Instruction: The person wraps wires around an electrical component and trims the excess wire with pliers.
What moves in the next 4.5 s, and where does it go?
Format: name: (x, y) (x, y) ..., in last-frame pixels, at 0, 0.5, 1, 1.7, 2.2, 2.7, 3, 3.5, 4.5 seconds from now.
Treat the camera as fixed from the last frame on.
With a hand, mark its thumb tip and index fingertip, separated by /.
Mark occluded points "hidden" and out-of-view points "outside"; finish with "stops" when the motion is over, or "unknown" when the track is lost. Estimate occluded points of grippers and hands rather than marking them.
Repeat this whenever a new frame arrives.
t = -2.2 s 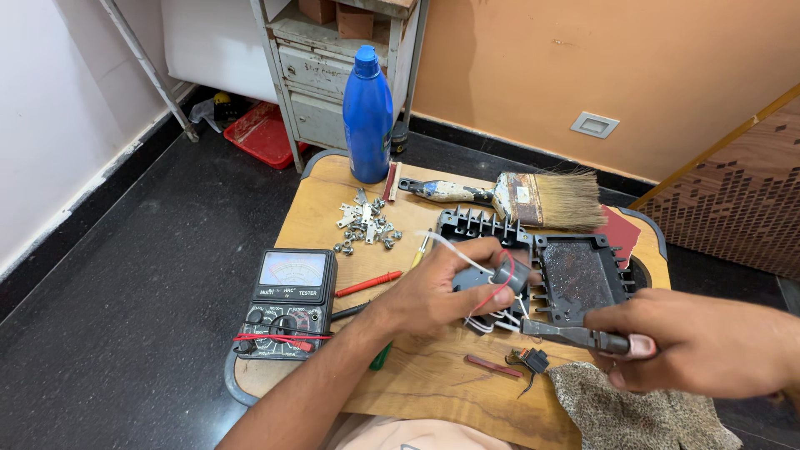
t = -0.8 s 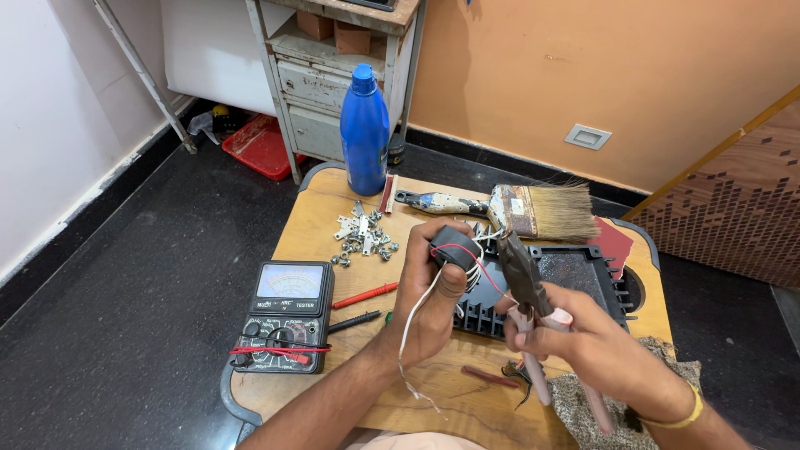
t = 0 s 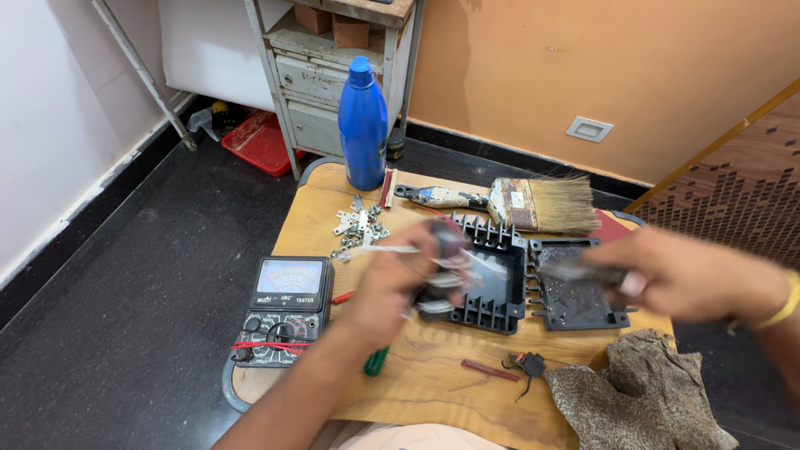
black three-ring electrical component: (442, 265) (456, 251) (461, 246) (453, 239) (458, 231) (463, 235) (467, 238) (459, 246) (477, 244)
pliers with pink handles: (612, 278) (539, 310) (525, 293) (548, 298) (566, 279) (540, 288) (537, 287) (574, 298) (534, 278)
white wire piece: (419, 251) (430, 278) (442, 273) (423, 243) (429, 247) (439, 258) (449, 262) (434, 240) (455, 265)
left hand: (427, 243)/(454, 239) (449, 269)/(462, 228) (460, 266)/(464, 222) (445, 229)/(462, 211) (454, 229)/(467, 207) (461, 248)/(466, 214) (469, 255)/(473, 217) (474, 237)/(481, 225) (476, 259)/(481, 220)
right hand: (609, 298)/(590, 292) (525, 337)/(508, 312) (506, 321)/(486, 295) (522, 317)/(530, 303) (547, 313)/(529, 285) (520, 314)/(504, 294) (509, 313)/(506, 293) (577, 314)/(548, 291) (503, 295)/(502, 262)

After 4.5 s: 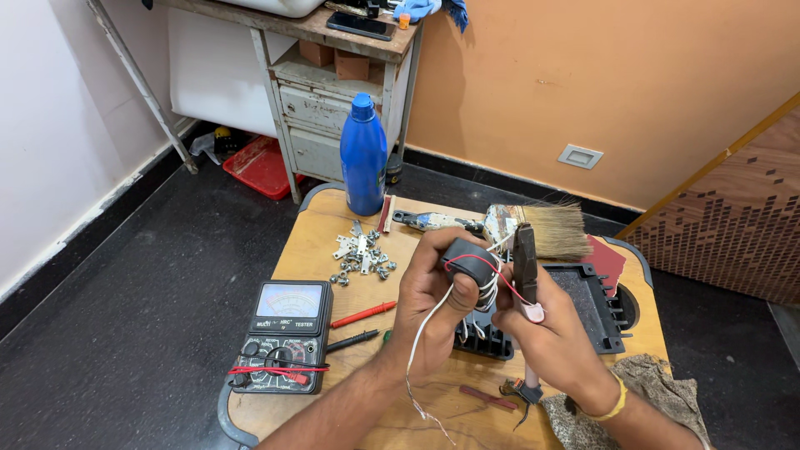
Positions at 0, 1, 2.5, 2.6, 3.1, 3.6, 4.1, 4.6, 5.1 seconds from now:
black three-ring electrical component: (471, 269) (477, 268) (458, 291) (460, 289) (464, 281) (426, 282) (444, 297) stops
pliers with pink handles: (529, 300) (549, 280) (593, 276) (593, 277) (575, 284) (679, 253) (578, 296) stops
white wire piece: (450, 289) (451, 290) (451, 258) (453, 258) (457, 250) (408, 253) (439, 267) (442, 268) (447, 270)
left hand: (469, 284)/(475, 245) (475, 280)/(479, 246) (445, 238)/(470, 257) (445, 235)/(471, 253) (437, 227)/(465, 244) (405, 236)/(436, 251) (422, 246)/(453, 267) (424, 246)/(460, 263) (430, 246)/(463, 267)
right hand: (499, 317)/(497, 284) (538, 271)/(550, 253) (586, 288)/(591, 257) (587, 287)/(591, 259) (575, 297)/(576, 274) (668, 262)/(671, 232) (564, 306)/(564, 265) (574, 302)/(571, 261) (582, 304)/(585, 272)

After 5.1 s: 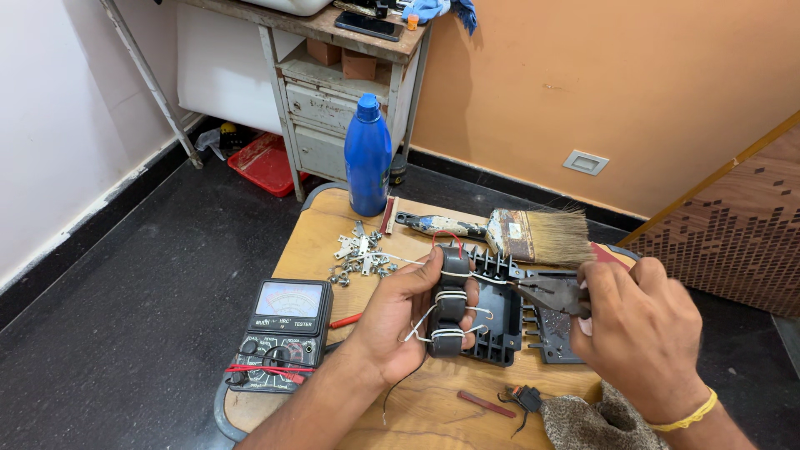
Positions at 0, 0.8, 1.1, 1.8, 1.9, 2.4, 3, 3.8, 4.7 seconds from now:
black three-ring electrical component: (450, 301) (467, 320) (462, 320) (454, 321) (454, 321) (464, 333) (460, 282) (465, 271) (468, 297)
pliers with pink handles: (582, 301) (573, 323) (568, 325) (579, 328) (578, 327) (560, 328) (619, 298) (605, 293) (563, 310)
white wire piece: (448, 273) (465, 287) (462, 288) (453, 295) (451, 294) (454, 298) (462, 276) (474, 278) (489, 275)
left hand: (431, 249)/(464, 270) (444, 260)/(497, 270) (449, 263)/(499, 269) (432, 261)/(475, 287) (431, 258)/(474, 287) (446, 268)/(487, 294) (471, 271)/(459, 278) (482, 259)/(463, 257) (482, 251)/(494, 272)
right hand: (584, 311)/(587, 278) (553, 334)/(564, 302) (547, 337)/(561, 307) (577, 349)/(575, 301) (572, 347)/(572, 299) (548, 347)/(550, 297) (624, 307)/(609, 249) (604, 275)/(614, 263) (554, 316)/(553, 289)

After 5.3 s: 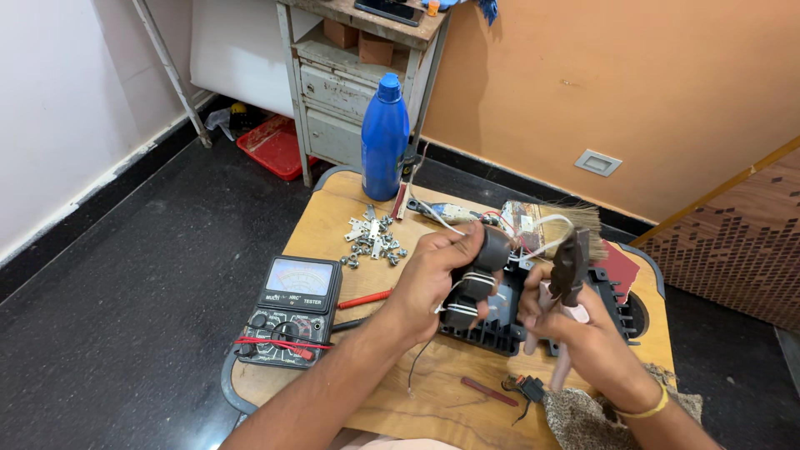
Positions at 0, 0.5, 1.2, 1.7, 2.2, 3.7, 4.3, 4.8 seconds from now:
black three-ring electrical component: (476, 279) (472, 302) (464, 283) (465, 276) (428, 257) (497, 322) (474, 326) (487, 360)
pliers with pink handles: (561, 300) (637, 285) (625, 273) (555, 294) (646, 305) (662, 288) stops
white wire piece: (518, 255) (529, 304) (516, 274) (496, 251) (458, 225) (530, 318) (599, 322) (632, 328)
left hand: (474, 220)/(509, 253) (494, 252)/(504, 293) (472, 234)/(492, 275) (440, 233)/(480, 247) (398, 215)/(439, 222) (497, 271)/(528, 292) (499, 340)/(497, 305) (515, 376)/(515, 355)
right hand: (532, 324)/(524, 285) (639, 304)/(613, 246) (603, 281)/(598, 265) (534, 307)/(517, 283) (617, 309)/(602, 285) (530, 334)/(537, 310) (619, 320)/(621, 313) (667, 325)/(652, 298)

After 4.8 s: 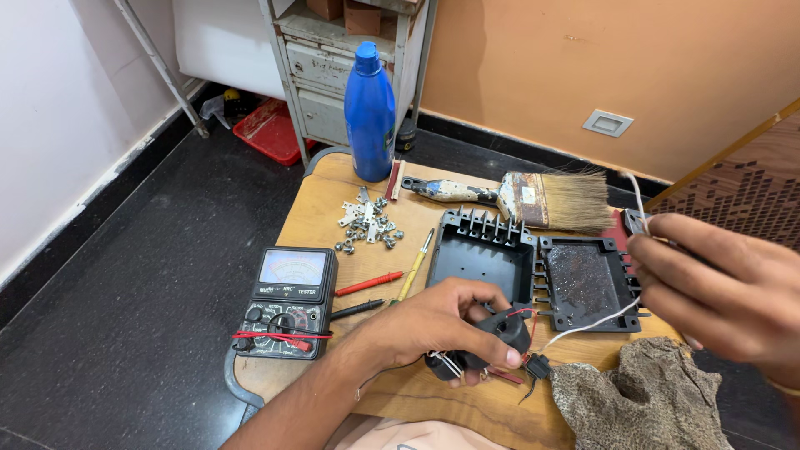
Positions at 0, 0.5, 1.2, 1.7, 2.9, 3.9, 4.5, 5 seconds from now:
black three-ring electrical component: (481, 345) (466, 325) (468, 336) (473, 339) (486, 278) (465, 246) (490, 274) (528, 252)
white wire piece: (632, 302) (706, 195) (432, 168) (394, 197) stops
left hand: (509, 360)/(511, 338) (491, 335)/(493, 311) (495, 345)/(494, 316) (498, 345)/(498, 319) (483, 253)/(479, 236) (446, 231)/(439, 204) (514, 291)/(465, 259) (476, 280)/(474, 238)
right hand: (670, 296)/(653, 269) (676, 209)/(676, 193) (465, 165)/(463, 154) (433, 172)/(433, 159) (665, 271)/(695, 257) (479, 346)/(481, 329) (542, 288)/(526, 290) (588, 261)/(583, 262)

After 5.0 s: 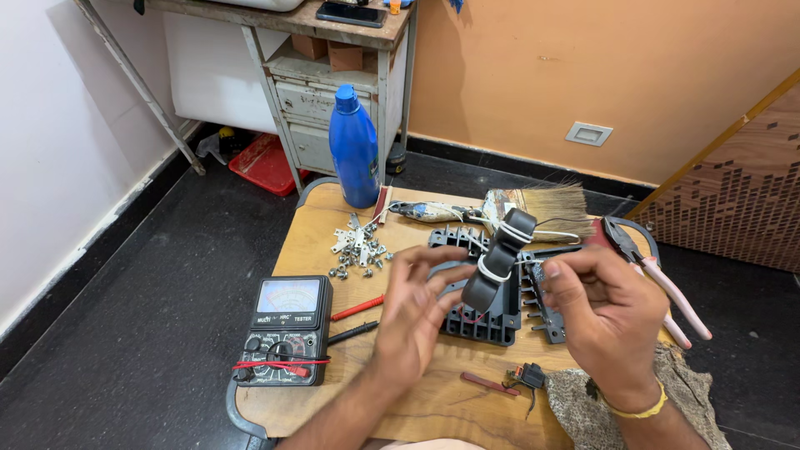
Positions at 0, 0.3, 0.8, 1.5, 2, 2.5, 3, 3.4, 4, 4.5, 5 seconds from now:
black three-ring electrical component: (499, 260) (483, 264) (467, 262) (444, 255) (432, 252) (438, 247) (429, 253) (440, 262) (443, 275) (439, 274) (437, 285)
pliers with pink handles: (646, 269) (646, 269) (646, 269) (646, 269) (643, 270) (687, 262) (554, 257) (553, 249) (551, 258) (551, 262) (551, 267)
left hand: (445, 290)/(443, 251) (488, 286)/(501, 282) (451, 245)/(489, 273) (430, 234)/(467, 258) (437, 239)/(451, 260) (420, 234)/(459, 259) (418, 274)/(453, 238) (438, 285)/(474, 240) (475, 301)/(474, 255) (471, 295)/(471, 248) (472, 288)/(470, 262)
right hand: (553, 265)/(550, 266) (528, 274)/(526, 275) (543, 274)/(515, 282) (537, 262)/(523, 262) (635, 295)/(659, 279) (653, 300)/(645, 270) (553, 285)/(566, 231) (555, 271)/(573, 223) (554, 283)/(579, 240) (551, 286)/(571, 242) (551, 278)/(566, 253)

